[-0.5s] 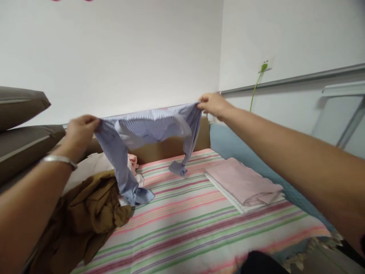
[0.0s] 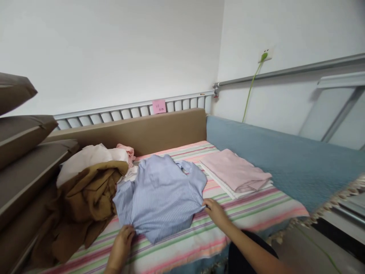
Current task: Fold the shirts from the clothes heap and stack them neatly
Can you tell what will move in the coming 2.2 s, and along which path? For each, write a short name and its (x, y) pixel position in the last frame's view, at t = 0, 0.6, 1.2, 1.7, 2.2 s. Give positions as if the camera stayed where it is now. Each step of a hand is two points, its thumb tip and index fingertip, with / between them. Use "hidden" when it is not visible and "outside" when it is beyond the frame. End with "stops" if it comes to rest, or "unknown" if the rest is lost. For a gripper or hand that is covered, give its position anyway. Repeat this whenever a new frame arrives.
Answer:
light blue striped shirt: (162, 196) (168, 216) (165, 215) (163, 212) (168, 200)
left hand: (136, 228)/(137, 232) (143, 270)/(144, 273) (125, 210)/(123, 212) (133, 218)/(132, 209) (155, 210)/(153, 200)
right hand: (206, 207)/(201, 206) (228, 222)/(224, 221) (179, 223)/(176, 210) (179, 224)/(175, 211) (187, 168)/(187, 163)

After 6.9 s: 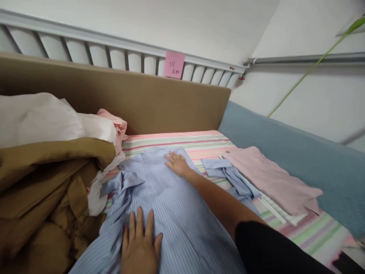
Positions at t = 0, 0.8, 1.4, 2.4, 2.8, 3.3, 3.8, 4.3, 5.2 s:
light blue striped shirt: (170, 217) (193, 246) (199, 255) (208, 260) (186, 240) (186, 242) (189, 235) (211, 231) (197, 198)
right hand: (166, 160)/(166, 154) (320, 262)/(298, 246) outside outside (219, 229)/(211, 209) (204, 204)/(201, 190) (208, 200)/(204, 187) (235, 220)/(221, 210) (220, 234)/(211, 227)

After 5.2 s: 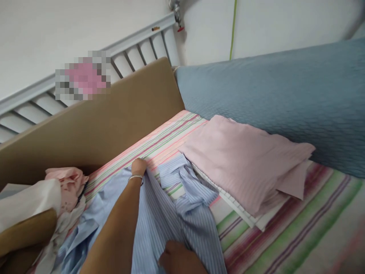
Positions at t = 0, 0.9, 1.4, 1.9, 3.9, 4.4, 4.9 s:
light blue striped shirt: (149, 228) (158, 252) outside outside outside outside (131, 263)
left hand: (146, 158)/(143, 158) (190, 164)/(185, 171) (126, 231)/(127, 226) (109, 254)/(112, 246) outside (127, 223)/(128, 211) unknown
right hand: outside/(161, 265) (189, 202)/(180, 204) (220, 180)/(207, 178) (202, 220)/(191, 205) outside outside outside

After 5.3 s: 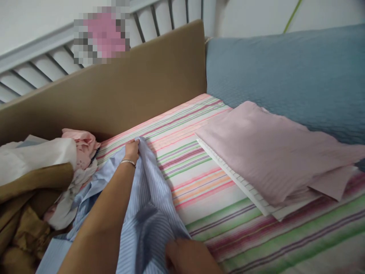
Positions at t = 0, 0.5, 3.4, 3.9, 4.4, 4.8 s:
light blue striped shirt: (136, 221) (136, 257) (132, 200) (133, 204) (138, 211) (120, 257)
left hand: (141, 140)/(140, 141) (143, 182)/(145, 171) (144, 138)/(143, 140) (135, 150)/(132, 153) (154, 150)/(146, 143) (135, 155)/(130, 145)
right hand: (175, 265)/(166, 265) (193, 212)/(191, 219) unknown

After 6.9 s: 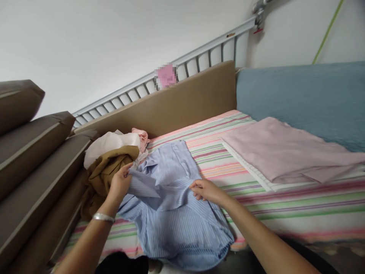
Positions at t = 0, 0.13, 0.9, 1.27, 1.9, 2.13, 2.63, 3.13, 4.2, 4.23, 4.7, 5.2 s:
light blue striped shirt: (174, 202) (174, 201) (174, 199) (174, 201) (173, 203) (172, 201) (171, 200) (171, 199) (171, 193) (171, 191) (173, 178) (174, 182)
left hand: (132, 176)/(133, 164) (129, 168)/(130, 153) unknown
right hand: (192, 189)/(190, 191) (193, 191)/(190, 191) (187, 201)/(182, 191) (187, 201)/(183, 193) (188, 200)/(183, 194) (188, 200)/(183, 194) (182, 203)/(180, 185) (185, 203)/(182, 189) (193, 188)/(196, 195) (194, 187)/(197, 194) (196, 192)/(197, 197) (196, 189)/(197, 193)

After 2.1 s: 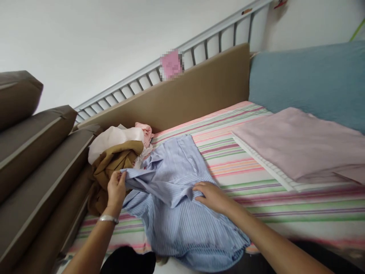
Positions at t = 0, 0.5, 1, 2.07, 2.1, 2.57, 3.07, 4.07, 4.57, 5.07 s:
light blue striped shirt: (180, 199) (179, 198) (178, 197) (178, 190) (178, 188) (179, 174) (181, 178) (173, 200) (162, 188) (164, 184)
left hand: (126, 173)/(125, 174) (138, 170)/(138, 168) unknown
right hand: (197, 198)/(191, 191) (190, 201)/(188, 182) (193, 202)/(189, 186) (202, 185)/(206, 193) (202, 185)/(206, 192) (204, 189)/(206, 195) (204, 186)/(206, 191) (200, 215)/(196, 196) (176, 183)/(177, 182) (148, 163)/(148, 161)

